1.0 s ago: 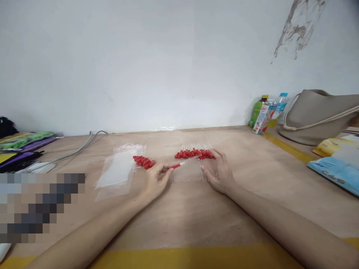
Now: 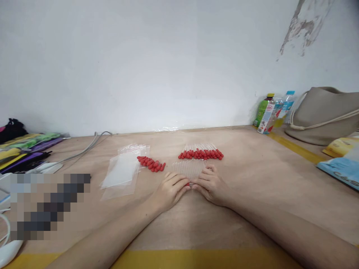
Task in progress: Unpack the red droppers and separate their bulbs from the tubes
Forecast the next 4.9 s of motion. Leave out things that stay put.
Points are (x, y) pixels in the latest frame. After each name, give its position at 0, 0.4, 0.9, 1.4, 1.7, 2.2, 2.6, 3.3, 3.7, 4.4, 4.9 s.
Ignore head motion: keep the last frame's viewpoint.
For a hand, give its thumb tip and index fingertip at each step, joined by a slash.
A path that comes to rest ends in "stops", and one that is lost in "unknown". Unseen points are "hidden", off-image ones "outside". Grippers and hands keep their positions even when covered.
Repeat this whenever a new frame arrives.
red rubber dropper bulb: (186, 184) (188, 188) (174, 180) (149, 158) (149, 161) hidden hidden hidden hidden hidden hidden
clear dropper tube: (192, 184) (193, 186) (206, 172) (213, 163) (212, 168) hidden hidden hidden hidden hidden hidden
red rubber dropper bulb: hidden hidden hidden hidden hidden hidden hidden (183, 150) (182, 176) (187, 183) (188, 186)
clear dropper tube: hidden hidden hidden hidden hidden hidden hidden (188, 142) (196, 175) (193, 182) (193, 185)
left hand: (188, 188)/(191, 183) (188, 189)/(190, 187) (175, 179)/(178, 178) (152, 158)/(151, 156) (155, 160)/(154, 162) (174, 161)/(172, 159) (186, 151)/(183, 154) (180, 151)/(179, 154) (179, 180)/(179, 181) (189, 186)/(192, 181) (189, 188)/(192, 186)
right hand: (195, 186)/(192, 184) (196, 187)/(195, 188) (210, 175)/(207, 174) (220, 167)/(215, 165) (216, 168)/(210, 164) (214, 166)/(209, 164) (218, 162)/(214, 162) (217, 162)/(215, 159) (201, 184)/(196, 168) (196, 186)/(189, 180) (199, 188)/(191, 185)

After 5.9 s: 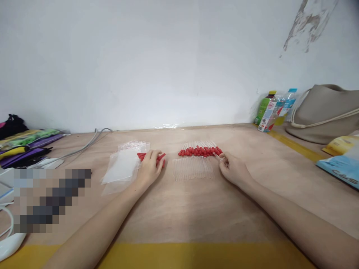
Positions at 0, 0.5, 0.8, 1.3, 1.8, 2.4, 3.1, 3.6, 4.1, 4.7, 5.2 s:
clear dropper tube: (217, 156) (214, 168) hidden hidden hidden hidden hidden hidden hidden hidden hidden
red rubber dropper bulb: hidden hidden hidden (186, 152) (177, 155) (185, 177) (188, 182) (188, 183) (159, 154) hidden hidden
clear dropper tube: hidden hidden hidden hidden (187, 145) (195, 178) (193, 182) (196, 183) (220, 158) (217, 168) hidden
left hand: (162, 158)/(163, 153) (170, 164)/(167, 163) (171, 162)/(170, 160) (191, 154)/(186, 153) (178, 157)/(177, 157) (187, 183)/(188, 171) (189, 183)/(189, 183) (189, 185)/(191, 184) (163, 158)/(169, 151) (167, 159)/(171, 157) (202, 150)/(199, 148)
right hand: (223, 162)/(218, 157) (216, 165)/(212, 163) (213, 164)/(210, 162) (218, 159)/(214, 159) (219, 157)/(218, 151) (199, 180)/(195, 178) (198, 185)/(192, 182) (205, 186)/(196, 184) (227, 162)/(221, 158) (219, 165)/(214, 163) (219, 161)/(215, 159)

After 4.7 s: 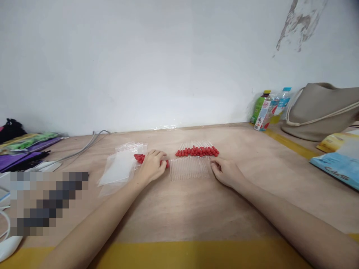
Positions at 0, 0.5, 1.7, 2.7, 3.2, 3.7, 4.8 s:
red rubber dropper bulb: hidden (193, 149) (185, 176) (187, 181) (180, 181) (160, 157) hidden
clear dropper tube: hidden hidden (196, 176) (192, 182) (193, 180) (218, 157) (217, 165)
left hand: (163, 160)/(167, 157) (198, 150)/(195, 148) (179, 181)/(184, 174) (186, 184)/(189, 184) (179, 180)/(181, 181) (162, 160)/(161, 155) (189, 149)/(184, 152)
right hand: (214, 165)/(210, 163) (215, 160)/(211, 159) (198, 176)/(194, 172) (196, 186)/(188, 182) (205, 182)/(194, 179) (225, 162)/(220, 155) (219, 160)/(215, 159)

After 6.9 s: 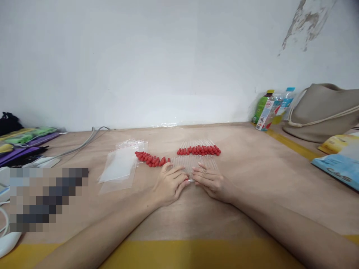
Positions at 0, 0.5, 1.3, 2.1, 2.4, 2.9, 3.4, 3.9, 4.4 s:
red rubber dropper bulb: (186, 181) (160, 152) hidden hidden hidden hidden hidden hidden hidden
clear dropper tube: (192, 181) (216, 153) (218, 163) hidden hidden hidden hidden hidden hidden
red rubber dropper bulb: hidden hidden hidden hidden (176, 145) (182, 174) (184, 178) (185, 181) (183, 183)
clear dropper tube: hidden hidden hidden hidden hidden (193, 173) (190, 178) (190, 181) (191, 183)
left hand: (188, 181)/(190, 180) (160, 156)/(165, 151) (161, 156)/(159, 158) (179, 150)/(176, 152) (174, 146)/(171, 149) (178, 177)/(179, 177) (186, 182)/(187, 177) (185, 182)/(187, 181) (181, 182)/(183, 182)
right hand: (199, 184)/(189, 180) (221, 156)/(216, 153) (220, 163)/(216, 160) (222, 158)/(218, 156) (220, 156)/(218, 152) (197, 180)/(192, 167) (194, 181)/(189, 177) (195, 184)/(187, 182) (203, 183)/(193, 180)

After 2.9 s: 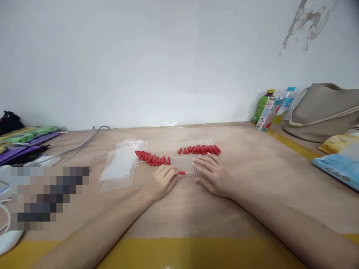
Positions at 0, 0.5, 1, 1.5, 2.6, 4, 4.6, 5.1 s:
red rubber dropper bulb: (182, 173) (183, 177) (184, 180) (182, 182) (154, 153) (149, 143) stops
clear dropper tube: (193, 173) (189, 177) (190, 180) (191, 182) (199, 163) hidden hidden hidden
red rubber dropper bulb: (180, 151) (180, 151) (180, 151) (180, 151) (180, 151) (176, 152) (175, 166) (181, 169)
clear dropper tube: hidden hidden hidden hidden hidden (184, 142) (189, 157) (191, 170)
left hand: (178, 176)/(179, 176) (186, 181)/(187, 176) (185, 181)/(187, 180) (181, 181)/(183, 181) (161, 152)/(157, 154) (174, 154)/(172, 156) (172, 169)/(172, 169) (177, 174)/(177, 173)
right hand: (197, 179)/(192, 166) (194, 180)/(189, 176) (194, 183)/(187, 181) (203, 183)/(193, 179) (197, 162)/(199, 160) (192, 173)/(206, 170) (194, 173)/(206, 170) (194, 171)/(191, 168)

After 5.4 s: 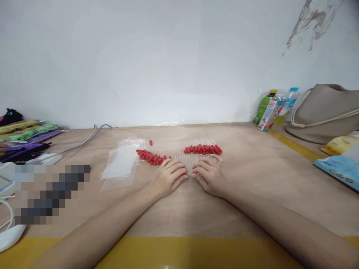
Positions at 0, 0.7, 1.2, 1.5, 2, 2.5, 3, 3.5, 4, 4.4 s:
red rubber dropper bulb: (185, 173) (185, 178) (166, 159) (153, 147) hidden hidden hidden hidden hidden hidden
clear dropper tube: (191, 173) (191, 178) (206, 165) (211, 154) (208, 159) hidden hidden hidden hidden hidden
clear dropper with red bulb: hidden hidden hidden hidden hidden hidden (197, 145) (191, 150) (189, 173) (189, 177)
left hand: (186, 176)/(188, 172) (186, 181)/(186, 181) (169, 164)/(169, 165) (152, 149)/(156, 145) (164, 153)/(159, 154) (179, 149)/(176, 149) (205, 147)/(197, 149) (188, 156)/(186, 156) (180, 175)/(180, 173) (186, 178)/(189, 175)
right hand: (194, 173)/(194, 174) (198, 180)/(192, 178) (208, 167)/(203, 164) (216, 156)/(211, 154) (211, 160)/(207, 159) (205, 163)/(206, 158) (219, 152)/(218, 161) (221, 151)/(221, 142) (196, 174)/(192, 170) (194, 179)/(189, 176)

